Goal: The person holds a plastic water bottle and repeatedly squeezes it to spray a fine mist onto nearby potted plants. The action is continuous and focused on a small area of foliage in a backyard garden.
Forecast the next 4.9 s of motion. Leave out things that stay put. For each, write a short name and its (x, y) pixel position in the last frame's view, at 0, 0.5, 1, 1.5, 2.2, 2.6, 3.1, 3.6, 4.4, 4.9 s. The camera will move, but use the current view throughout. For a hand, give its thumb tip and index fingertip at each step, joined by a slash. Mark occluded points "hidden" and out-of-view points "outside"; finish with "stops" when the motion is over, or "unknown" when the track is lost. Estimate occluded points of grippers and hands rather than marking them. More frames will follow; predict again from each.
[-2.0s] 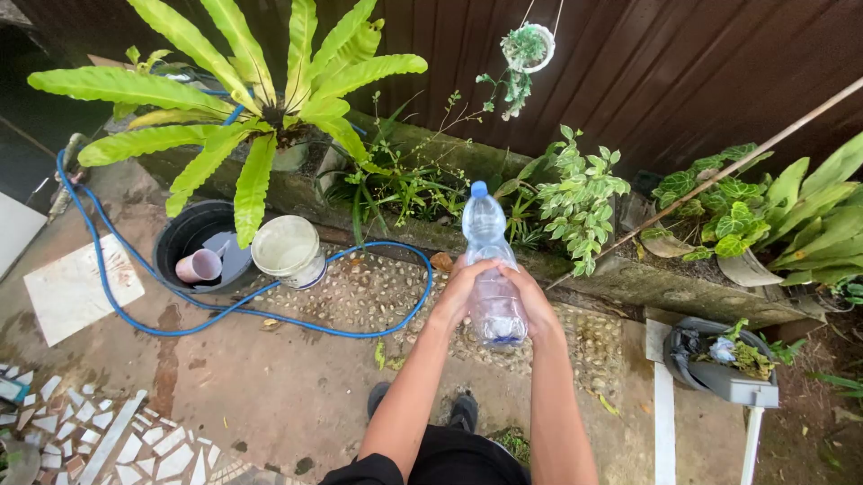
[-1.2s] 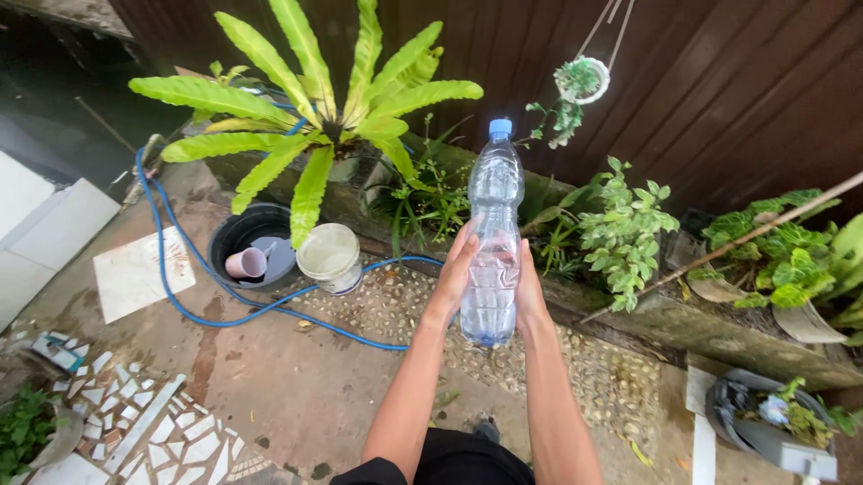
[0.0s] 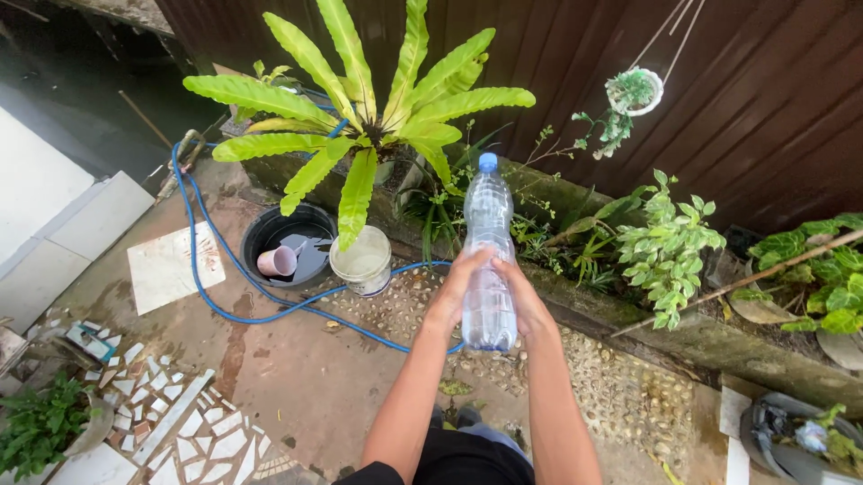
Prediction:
clear plastic bottle with blue cap: (488, 259) (504, 285) (519, 283) (448, 264) (392, 250) (429, 249) (446, 247) (405, 244) (431, 250) (430, 249)
left hand: (498, 250)/(496, 240) (507, 255)/(513, 269) (520, 257)/(526, 268) (451, 243)/(458, 254) (385, 225)/(395, 235) (427, 224)/(434, 234) (447, 223)/(452, 234) (404, 221)/(414, 233) (429, 225)/(438, 237) (427, 224)/(436, 235)
right hand: (487, 257)/(492, 253) (505, 260)/(494, 277) (521, 259)/(515, 279) (448, 250)/(444, 265) (388, 236)/(389, 247) (427, 232)/(427, 247) (440, 227)/(444, 245) (400, 227)/(404, 242) (426, 232)/(429, 246) (425, 233)/(429, 247)

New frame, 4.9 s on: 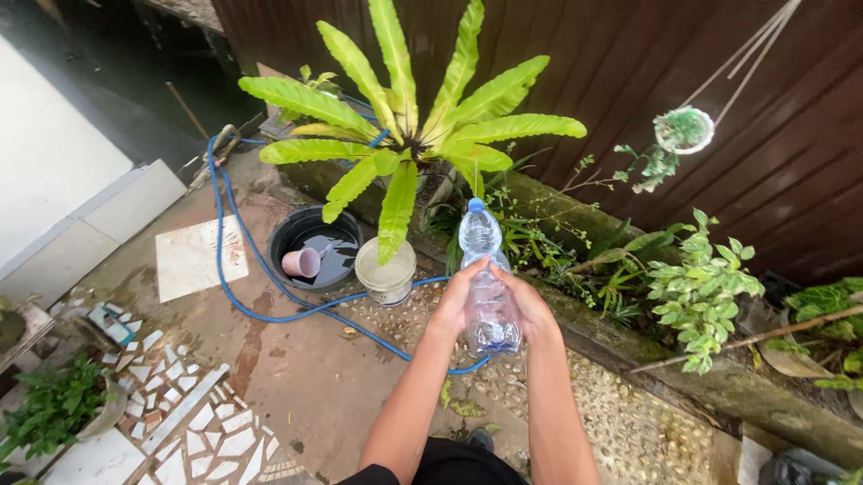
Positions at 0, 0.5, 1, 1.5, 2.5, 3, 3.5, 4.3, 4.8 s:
clear plastic bottle with blue cap: (488, 280) (447, 277) (461, 279) (502, 285) (448, 277) (492, 280) (503, 280) (449, 271) (482, 275)
left hand: (489, 255)/(496, 267) (445, 253)/(453, 262) (461, 256)/(468, 266) (506, 262)/(510, 272) (447, 254)/(454, 264) (497, 257)/(500, 269) (507, 258)/(510, 267) (449, 250)/(456, 264) (485, 252)/(491, 267)
right hand: (486, 263)/(485, 277) (443, 263)/(443, 270) (458, 267)/(456, 272) (499, 269)/(498, 279) (447, 265)/(445, 270) (490, 265)/(488, 274) (500, 264)/(500, 276) (448, 258)/(446, 264) (482, 263)/(480, 271)

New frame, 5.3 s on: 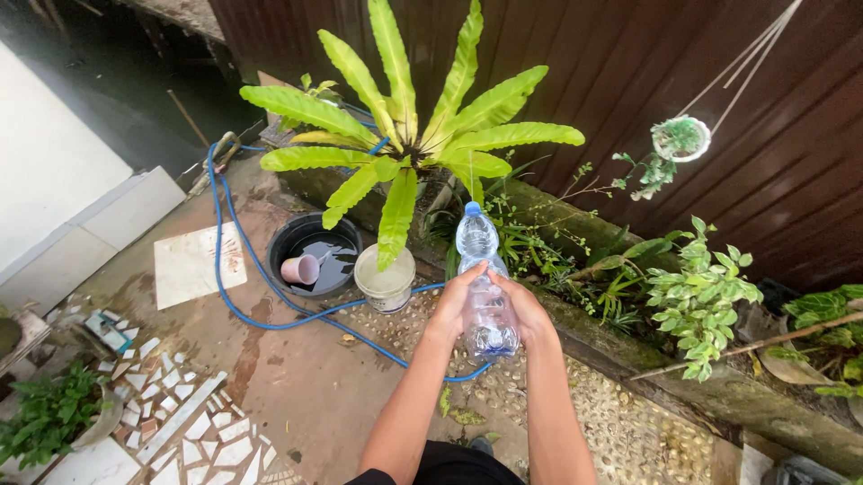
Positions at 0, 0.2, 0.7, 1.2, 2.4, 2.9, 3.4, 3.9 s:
clear plastic bottle with blue cap: (485, 283) (473, 281) (458, 282) (483, 285) (450, 287) (489, 294) (528, 303) (551, 317)
left hand: (489, 260)/(495, 274) (475, 257)/(481, 272) (459, 258)/(466, 273) (487, 263)/(491, 275) (451, 265)/(454, 278) (494, 271)/(498, 282) (538, 282)/(537, 292) (565, 295)/(562, 306)
right hand: (485, 268)/(487, 279) (470, 267)/(471, 276) (457, 270)/(455, 277) (484, 272)/(480, 279) (449, 274)/(446, 279) (491, 280)/(486, 284) (529, 290)/(523, 297) (554, 303)/(547, 314)

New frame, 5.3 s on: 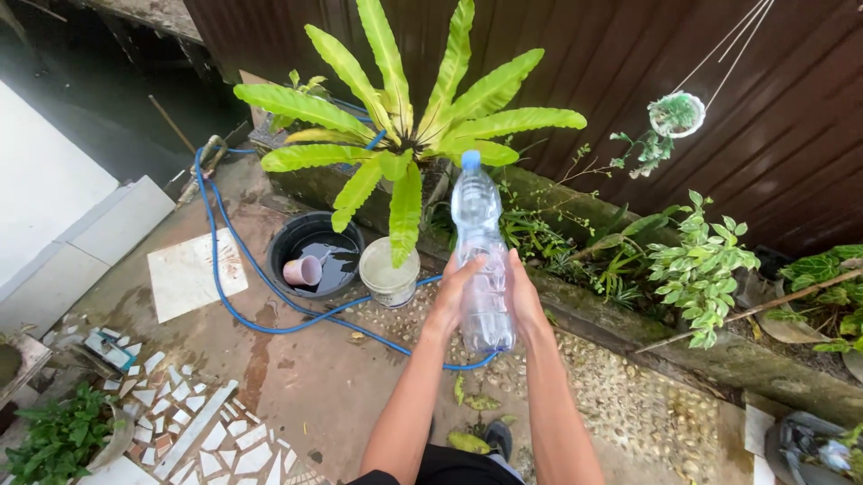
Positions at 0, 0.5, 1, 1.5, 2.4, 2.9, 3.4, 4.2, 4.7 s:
clear plastic bottle with blue cap: (481, 257) (466, 244) (489, 276) (520, 309) (618, 363) (682, 410) (613, 377) (554, 346) (641, 389)
left hand: (493, 254)/(481, 239) (485, 270)/(459, 217) (504, 262)/(497, 262) (524, 287)/(528, 300) (625, 345)/(625, 355) (701, 397)/(699, 403) (624, 360)/(624, 368) (563, 329)/(564, 336) (652, 374)/(649, 377)
right hand: (507, 239)/(489, 246) (487, 243)/(470, 229) (500, 257)/(484, 275) (522, 286)/(511, 304) (622, 349)/(606, 358) (695, 394)/(672, 400) (614, 362)/(605, 373) (558, 330)/(548, 341) (650, 374)/(635, 385)

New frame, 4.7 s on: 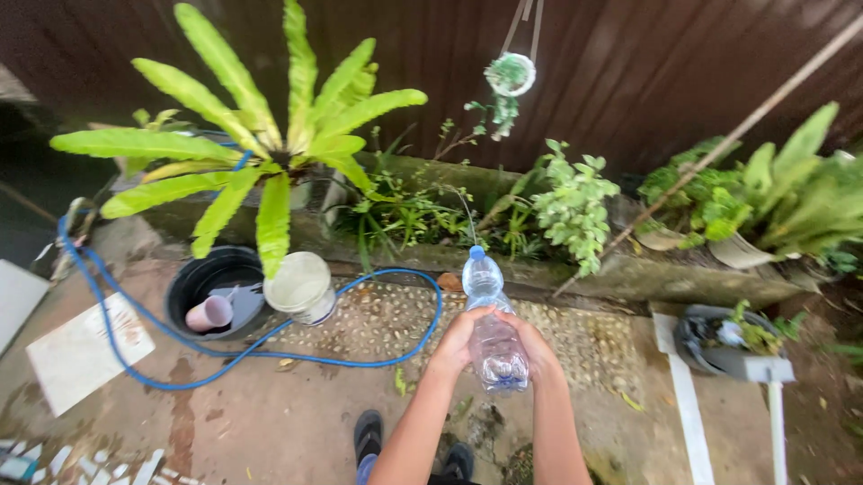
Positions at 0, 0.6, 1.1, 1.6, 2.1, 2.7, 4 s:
clear plastic bottle with blue cap: (492, 323) (566, 354) (525, 341) (436, 327) (428, 325) (517, 341) (433, 332)
left hand: (498, 307)/(499, 311) (573, 338)/(575, 346) (531, 325)/(533, 330) (439, 311)/(441, 316) (431, 307)/(435, 313) (525, 326)/(525, 330) (435, 315)/(438, 320)
right hand: (493, 308)/(489, 322) (571, 339)/(558, 350) (527, 327)/(517, 339) (435, 311)/(432, 324) (426, 306)/(424, 322) (521, 329)/(512, 339) (434, 312)/(432, 326)

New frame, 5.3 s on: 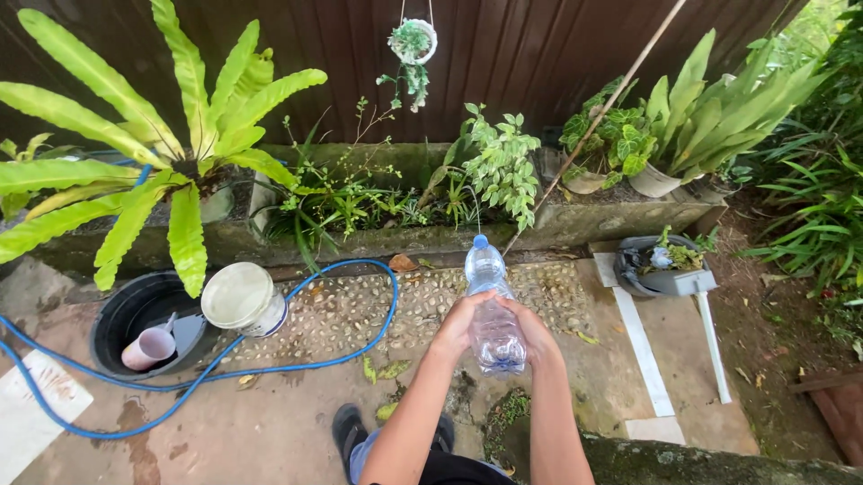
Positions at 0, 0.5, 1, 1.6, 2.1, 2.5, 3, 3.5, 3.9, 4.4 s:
clear plastic bottle with blue cap: (494, 309) (443, 307) (383, 312) (435, 304) (503, 307) (478, 303) (406, 301) (378, 313) (423, 308) (498, 310)
left hand: (496, 290)/(497, 296) (444, 288)/(447, 293) (380, 293)/(386, 299) (435, 288)/(437, 293) (509, 292)/(511, 296) (484, 287)/(485, 292) (405, 283)/(409, 289) (377, 296)/(380, 299) (422, 291)/(424, 296) (500, 290)/(501, 299)
right hand: (497, 293)/(491, 304) (440, 291)/(438, 303) (381, 296)/(387, 307) (432, 290)/(434, 302) (505, 292)/(503, 304) (480, 288)/(476, 300) (398, 286)/(401, 300) (371, 299)/(378, 310) (419, 296)/(423, 305) (498, 298)/(494, 310)

